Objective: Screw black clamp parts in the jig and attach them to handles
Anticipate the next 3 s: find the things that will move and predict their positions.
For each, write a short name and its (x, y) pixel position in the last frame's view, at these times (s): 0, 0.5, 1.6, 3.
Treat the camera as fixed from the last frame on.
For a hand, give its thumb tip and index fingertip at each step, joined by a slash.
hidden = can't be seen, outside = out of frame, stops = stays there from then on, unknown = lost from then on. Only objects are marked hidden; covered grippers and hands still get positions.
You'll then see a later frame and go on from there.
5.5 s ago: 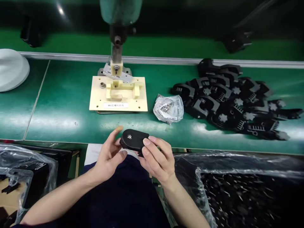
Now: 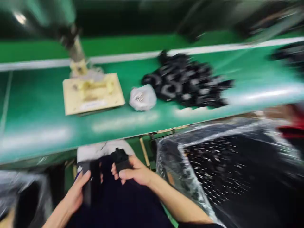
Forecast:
black plastic clamp part: (121, 162) (99, 172) (94, 167) (82, 177)
black rectangular handle piece with pink label: (91, 182) (83, 180) (78, 173) (73, 192)
left hand: (95, 168)/(100, 164) (80, 160)/(89, 170) (77, 156)/(77, 174) (69, 172)/(81, 176)
right hand: (117, 175)/(114, 173) (96, 179)/(104, 178) (89, 176)/(93, 171) (73, 176)/(76, 170)

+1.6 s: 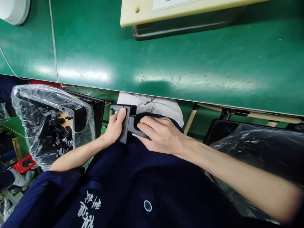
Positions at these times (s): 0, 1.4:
black plastic clamp part: (142, 125) (127, 129)
black rectangular handle piece with pink label: (123, 123) (115, 133)
left hand: (125, 106)/(122, 123) (114, 116)/(124, 124)
right hand: (134, 132)/(139, 128) (119, 124)/(122, 120)

